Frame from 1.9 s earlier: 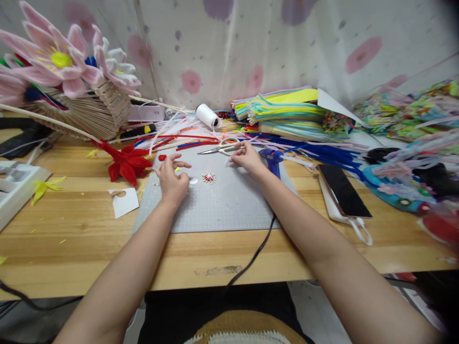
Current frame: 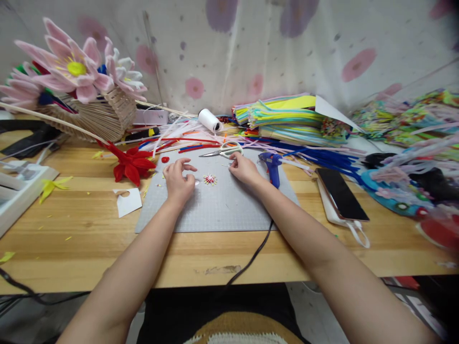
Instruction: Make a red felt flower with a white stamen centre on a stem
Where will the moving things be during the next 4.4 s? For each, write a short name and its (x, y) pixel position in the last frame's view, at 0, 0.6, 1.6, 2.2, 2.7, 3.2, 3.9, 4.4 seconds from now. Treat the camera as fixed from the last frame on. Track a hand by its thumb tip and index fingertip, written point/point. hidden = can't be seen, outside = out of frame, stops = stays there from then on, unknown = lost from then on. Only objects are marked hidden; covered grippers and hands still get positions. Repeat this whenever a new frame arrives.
small white stamen: (231, 163) (230, 165) (228, 157) (230, 158) (232, 158) (228, 158) (223, 160) (221, 165)
left hand: (188, 177)/(191, 162) (192, 173)/(195, 159) (218, 165)/(221, 148) (224, 163)/(224, 148) (210, 157)/(205, 145) (207, 148)/(205, 142) (205, 150)/(198, 139) (221, 171)/(221, 154)
right hand: (233, 169)/(229, 161) (230, 166)/(234, 155) (234, 158)/(241, 149) (235, 159)/(242, 149) (234, 159)/(242, 149) (231, 162)/(236, 153) (226, 168)/(226, 158) (223, 167)/(226, 157)

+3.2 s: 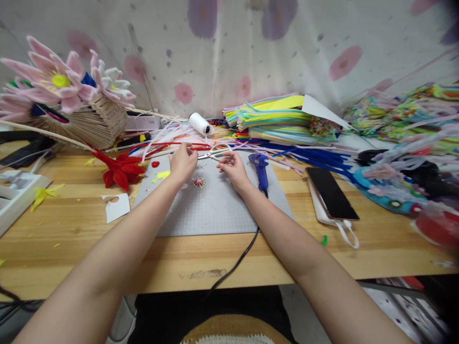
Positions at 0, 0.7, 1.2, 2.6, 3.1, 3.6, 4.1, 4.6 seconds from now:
small white stamen: (216, 161) (210, 163) (208, 168) (189, 175) (194, 175) (196, 177) stops
left hand: (194, 152)/(193, 146) (193, 154)/(186, 144) (208, 174)/(208, 157) (190, 174)/(188, 161) (194, 176)/(195, 162) (194, 177)/(198, 164) stops
right hand: (218, 165)/(224, 155) (213, 171)/(213, 161) (210, 171)/(214, 160) (227, 159)/(228, 154) (222, 168)/(217, 159) (211, 181)/(198, 167) stops

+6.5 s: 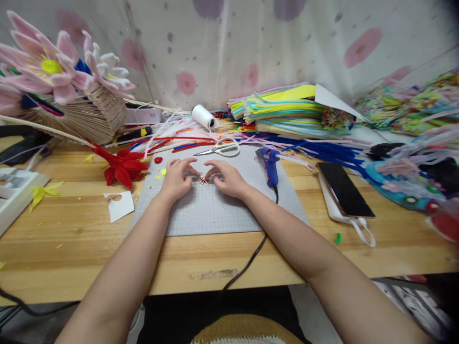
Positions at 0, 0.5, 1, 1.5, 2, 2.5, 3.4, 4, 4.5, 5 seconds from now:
left hand: (187, 179)/(199, 161) (187, 180)/(198, 163) (195, 177)/(198, 161) (196, 180)/(198, 162) (194, 181)/(199, 163) (188, 178)/(197, 158) (193, 182)/(207, 164) (191, 181)/(204, 163) (171, 164)/(166, 149) (167, 154)/(165, 148)
right hand: (218, 180)/(203, 166) (218, 179)/(202, 166) (218, 179)/(203, 165) (218, 180)/(201, 166) (218, 180)/(202, 167) (218, 180)/(202, 166) (227, 169)/(219, 155) (228, 169)/(220, 155) (223, 164)/(223, 160) (212, 164)/(210, 155)

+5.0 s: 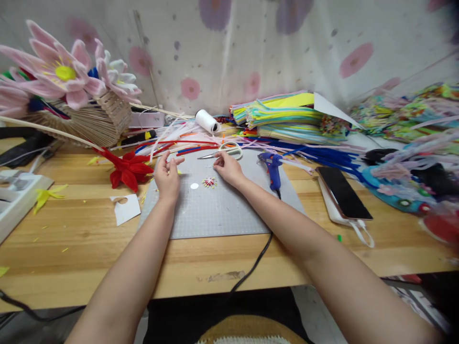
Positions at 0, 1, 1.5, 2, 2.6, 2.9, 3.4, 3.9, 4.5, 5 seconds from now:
small white stamen: (214, 165) (221, 154) (224, 155) (235, 166) (232, 174) (222, 171) (211, 172) (207, 164) (218, 176) (214, 168)
left hand: (174, 157)/(171, 151) (193, 168)/(189, 154) (229, 159)/(223, 146) (213, 154)/(208, 143) (200, 157)/(196, 145) (193, 168)/(189, 151) (197, 172)/(193, 158) (207, 163)/(197, 155) (189, 171)/(182, 159) (216, 169)/(204, 159)
right hand: (216, 167)/(214, 158) (222, 157)/(226, 151) (226, 155)/(231, 149) (234, 166)/(238, 159) (231, 176)/(233, 170) (226, 175)/(222, 167) (214, 175)/(210, 168) (206, 161)/(213, 158) (218, 178)/(224, 170) (213, 170)/(223, 164)

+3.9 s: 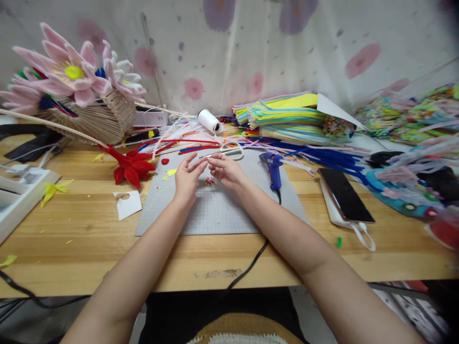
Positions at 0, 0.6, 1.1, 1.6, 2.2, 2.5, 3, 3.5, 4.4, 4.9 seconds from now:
small white stamen: (208, 162) (218, 175) (214, 167) (209, 167) (212, 167) (209, 171) (215, 175) (210, 178) hidden hidden
left hand: (208, 162)/(198, 153) (190, 169)/(184, 157) (216, 167)/(205, 157) (208, 169)/(201, 153) (207, 162)/(202, 165) (207, 167)/(195, 158) (207, 173)/(197, 159) (207, 174)/(198, 160) (200, 168)/(193, 159) (199, 183)/(206, 164)
right hand: (207, 159)/(214, 157) (219, 177)/(224, 169) (213, 168)/(223, 163) (210, 167)/(220, 158) (212, 164)/(222, 157) (211, 170)/(218, 161) (220, 175)/(220, 165) (223, 182)/(214, 169) stops

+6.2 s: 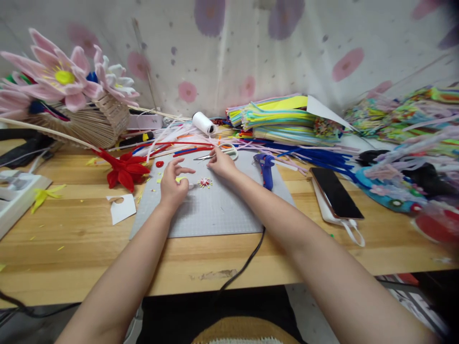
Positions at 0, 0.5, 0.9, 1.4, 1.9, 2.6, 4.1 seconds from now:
small white stamen: (209, 164) (215, 161) (221, 160) (226, 162) (235, 178) (220, 169) (202, 176)
left hand: (184, 181)/(184, 160) (170, 170)/(160, 155) (182, 169)/(180, 154) (209, 163)/(211, 151) (194, 165)/(196, 148) (182, 158)/(175, 142) (188, 187)/(196, 160)
right hand: (210, 165)/(210, 157) (215, 161)/(216, 153) (223, 161)/(228, 153) (229, 162)/(233, 154) (238, 181)/(236, 172) (220, 168)/(223, 160) (201, 174)/(207, 170)

